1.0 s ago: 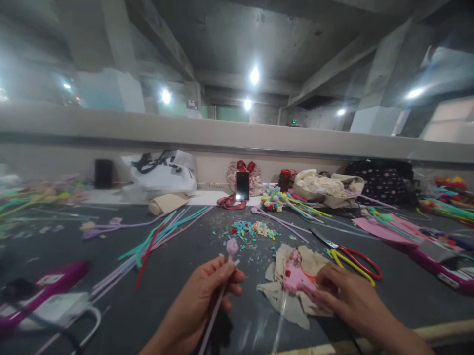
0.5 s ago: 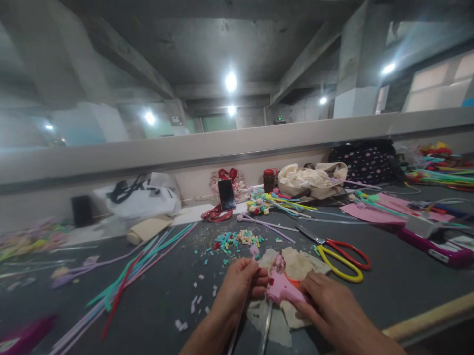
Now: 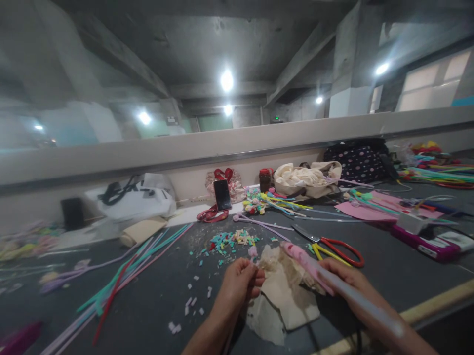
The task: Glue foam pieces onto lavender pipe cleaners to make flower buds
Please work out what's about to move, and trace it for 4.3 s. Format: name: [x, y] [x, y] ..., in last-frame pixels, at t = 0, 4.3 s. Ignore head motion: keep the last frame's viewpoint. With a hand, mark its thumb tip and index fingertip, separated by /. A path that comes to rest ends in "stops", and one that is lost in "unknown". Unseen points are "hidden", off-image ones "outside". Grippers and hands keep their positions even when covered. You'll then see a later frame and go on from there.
lavender pipe cleaner with flower bud: [252, 259] [229, 275]
pink hot glue gun: [313, 268] [279, 290]
left hand: [258, 265]/[255, 271] [237, 272]/[235, 286]
right hand: [320, 272]/[316, 281] [293, 300]/[286, 281]

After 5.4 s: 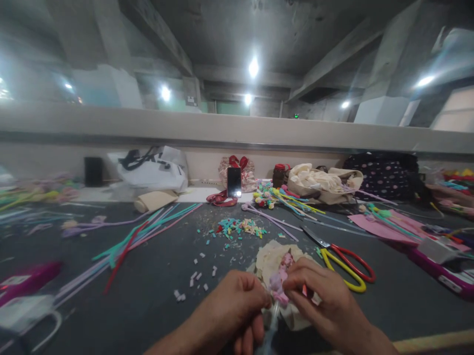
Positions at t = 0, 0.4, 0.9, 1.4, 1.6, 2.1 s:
lavender pipe cleaner with flower bud: [273, 293] [272, 299] [271, 304] [270, 305] [270, 304] [262, 291]
left hand: [268, 302]/[273, 315] [264, 314]/[267, 324] [260, 317]/[266, 330] [262, 315]/[265, 329] [263, 315]/[267, 331] [255, 303]/[260, 314]
right hand: [291, 293]/[287, 300] [292, 293]/[289, 303] [283, 297]/[280, 308] [284, 297]/[283, 308] [283, 296]/[283, 308] [297, 289]/[283, 274]

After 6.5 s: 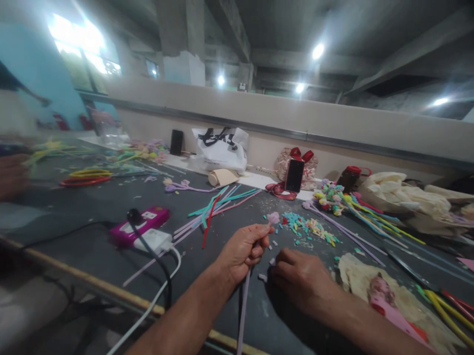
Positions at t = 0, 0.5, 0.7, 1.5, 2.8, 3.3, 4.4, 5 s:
lavender pipe cleaner with flower bud: [250, 266] [250, 268] [252, 268] [251, 267] [252, 264] [253, 264] [358, 279] [356, 277]
left hand: [269, 229]/[273, 233] [272, 231]/[274, 235] [271, 231]/[274, 235] [272, 232]/[275, 237] [271, 232]/[274, 236] [270, 231]/[274, 236] [370, 282]/[367, 295] [366, 279]/[365, 294]
right hand: [279, 273]/[277, 281] [307, 260]/[297, 263] [314, 257]/[302, 258] [275, 240]/[275, 243] [275, 244]/[274, 244] [280, 244]/[280, 249] [379, 293]/[379, 288] [371, 285]/[374, 282]

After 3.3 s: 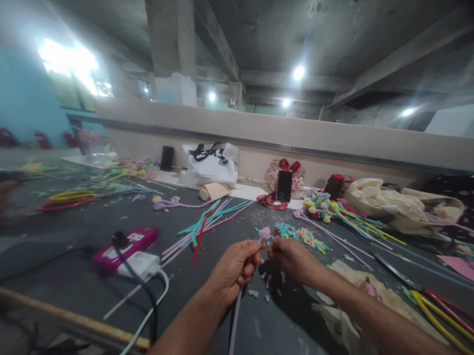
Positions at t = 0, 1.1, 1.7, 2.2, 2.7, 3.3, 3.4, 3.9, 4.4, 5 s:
lavender pipe cleaner with flower bud: [243, 282] [342, 287] [341, 285] [344, 289] [340, 291] [335, 293] [337, 294] [333, 294] [327, 293] [324, 291]
small lavender foam piece: hidden [355, 285] [353, 286] [360, 298] [358, 309] [352, 310] [353, 310] [346, 308] [341, 307] [341, 307]
left hand: [259, 245]/[264, 250] [353, 289]/[352, 303] [350, 285]/[350, 301] [361, 299]/[351, 308] unknown
right hand: [271, 257]/[271, 263] [361, 299]/[361, 293] [354, 291]/[357, 289] [362, 304]/[363, 308] [361, 316]/[367, 320] [357, 315]/[358, 317] [357, 318]/[359, 317] [351, 320]/[351, 323] [341, 310]/[336, 304] [342, 310]/[343, 321]

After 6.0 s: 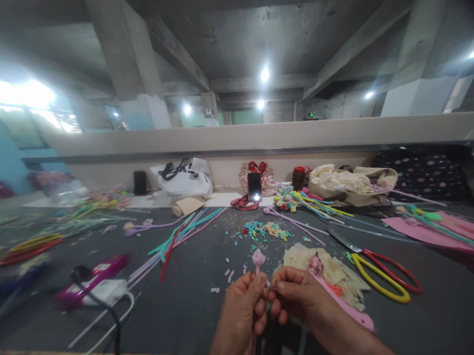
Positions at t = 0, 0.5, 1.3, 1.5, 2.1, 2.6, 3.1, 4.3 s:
lavender pipe cleaner with flower bud: [257, 273] [249, 274] [258, 282] [257, 283] [257, 293] [258, 295] [256, 286] [283, 268]
pink hot glue gun: [331, 292] [331, 292] [331, 292] [331, 292] [331, 292] [331, 292] [322, 292] [387, 250]
left hand: [265, 272]/[269, 291] [256, 275]/[256, 296] [269, 285]/[266, 302] [268, 286]/[264, 305] [265, 301]/[265, 319] [267, 300]/[265, 317] [268, 286]/[268, 307] [298, 269]/[298, 279]
right hand: [275, 287]/[276, 291] [280, 333]/[274, 335] [267, 295]/[275, 303] [266, 297]/[274, 303] [269, 314]/[272, 319] [271, 306]/[273, 310] [331, 287]/[335, 288] [393, 241]/[371, 247]

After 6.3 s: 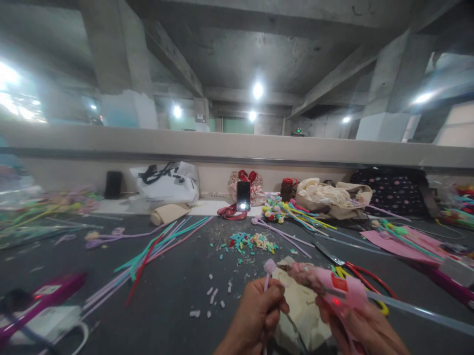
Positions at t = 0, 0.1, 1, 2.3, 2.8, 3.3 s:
lavender pipe cleaner with flower bud: [267, 282] [266, 282] [273, 288] [275, 324] [275, 327] [275, 329]
pink hot glue gun: hidden [339, 282] [303, 305] stops
left hand: [284, 284]/[281, 298] [282, 281]/[283, 304] [294, 296]/[290, 311] [284, 322]/[293, 338] [286, 326]/[297, 345] [286, 326]/[298, 346]

